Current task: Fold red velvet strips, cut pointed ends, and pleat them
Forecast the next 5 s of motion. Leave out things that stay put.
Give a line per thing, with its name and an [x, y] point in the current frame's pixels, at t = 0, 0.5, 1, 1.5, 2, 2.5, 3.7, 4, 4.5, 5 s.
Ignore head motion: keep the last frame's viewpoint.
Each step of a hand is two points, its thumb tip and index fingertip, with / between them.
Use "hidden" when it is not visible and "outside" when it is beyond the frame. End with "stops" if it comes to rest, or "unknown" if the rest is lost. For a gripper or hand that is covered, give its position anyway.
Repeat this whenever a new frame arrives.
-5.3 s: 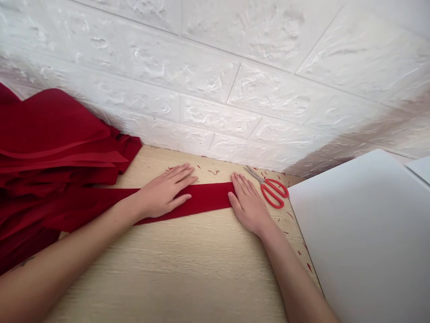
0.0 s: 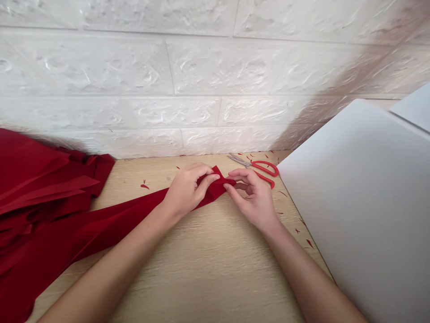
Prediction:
left hand: [218, 174]/[216, 182] [219, 175]/[219, 179] [216, 173]/[215, 179] [217, 174]/[217, 175] [215, 175]/[213, 179] [214, 174]/[213, 178] [219, 177]/[219, 181] [220, 177]/[221, 181] [219, 175]/[221, 177] [220, 176]/[221, 174]
right hand: [225, 184]/[228, 177] [227, 184]/[225, 180] [226, 184]/[225, 182] [227, 184]/[225, 187] [227, 187]/[226, 189] [226, 186]/[226, 186] [223, 186]/[224, 178] [225, 183]/[224, 181] [225, 182]/[222, 180] [226, 182]/[220, 182]

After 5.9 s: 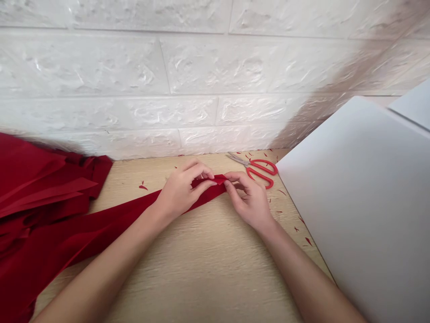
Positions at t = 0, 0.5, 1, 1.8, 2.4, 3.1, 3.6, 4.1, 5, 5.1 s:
left hand: [212, 179]/[213, 180] [215, 180]/[217, 179] [217, 182]/[220, 180] [214, 179]/[216, 178] [215, 179]/[221, 177] [216, 179]/[217, 167] [218, 183]/[224, 182] [221, 183]/[222, 184] [216, 179]/[218, 180] [216, 179]/[218, 180]

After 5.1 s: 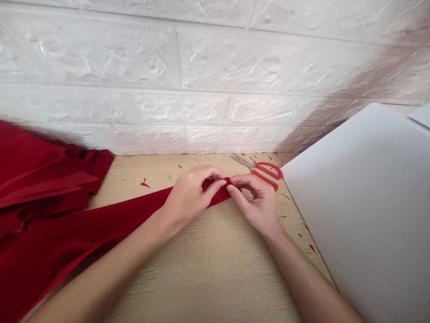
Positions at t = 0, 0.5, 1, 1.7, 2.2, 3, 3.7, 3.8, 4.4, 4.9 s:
left hand: [223, 181]/[225, 182] [223, 182]/[226, 179] [223, 181]/[225, 183] [217, 176]/[222, 178] [218, 178]/[223, 180] [226, 188]/[231, 193] [221, 178]/[224, 179] [221, 178]/[223, 179] [223, 180]/[224, 182] [223, 182]/[225, 183]

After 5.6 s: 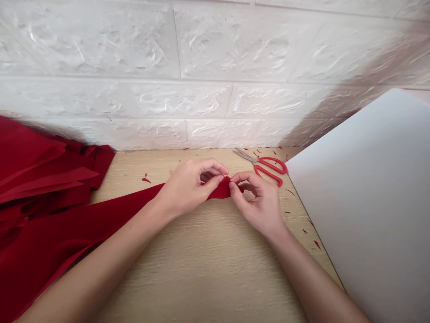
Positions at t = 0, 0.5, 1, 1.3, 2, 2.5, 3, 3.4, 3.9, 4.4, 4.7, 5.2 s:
red velvet strip: [122, 215] [126, 213] [120, 210] [118, 209] [117, 208] [114, 212] [113, 217] [115, 217] [114, 217] [159, 242] [106, 232] [118, 233]
left hand: [223, 177]/[228, 178] [226, 178]/[232, 178] [217, 166]/[225, 168] [218, 169]/[227, 170] [224, 174]/[230, 177] [217, 168]/[222, 175] [217, 166]/[222, 177] [221, 170]/[224, 176] [214, 169]/[220, 173] [217, 174]/[212, 158] [208, 249]/[207, 193] [199, 227]/[204, 197]
right hand: [232, 184]/[229, 184] [233, 184]/[230, 184] [234, 182]/[233, 184] [230, 189]/[227, 185] [234, 192]/[236, 191] [238, 187]/[246, 188] [236, 184]/[238, 187] [235, 185]/[241, 175] [231, 183]/[237, 183] [240, 185]/[232, 188] [241, 206]/[227, 208] [259, 208]/[246, 205]

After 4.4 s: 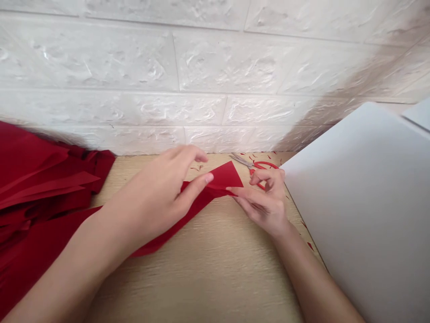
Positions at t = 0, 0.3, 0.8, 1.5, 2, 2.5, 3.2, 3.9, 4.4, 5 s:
red velvet strip: [158, 242] [108, 234] [119, 235] [156, 251] [160, 250] [132, 219] stops
left hand: [212, 178]/[208, 163] [205, 250]/[204, 196] [196, 229]/[202, 200] [232, 189]/[229, 194] [238, 195]/[232, 204] [240, 189]/[237, 196] [242, 190]/[240, 198] [239, 186]/[240, 194] stops
right hand: [235, 189]/[227, 191] [236, 208]/[223, 210] [253, 210]/[241, 207] [255, 209]/[245, 205] [255, 207]/[248, 198] [248, 198]/[246, 197] [245, 196]/[244, 194] [244, 185]/[242, 188] [243, 185]/[240, 189] [244, 185]/[243, 186]

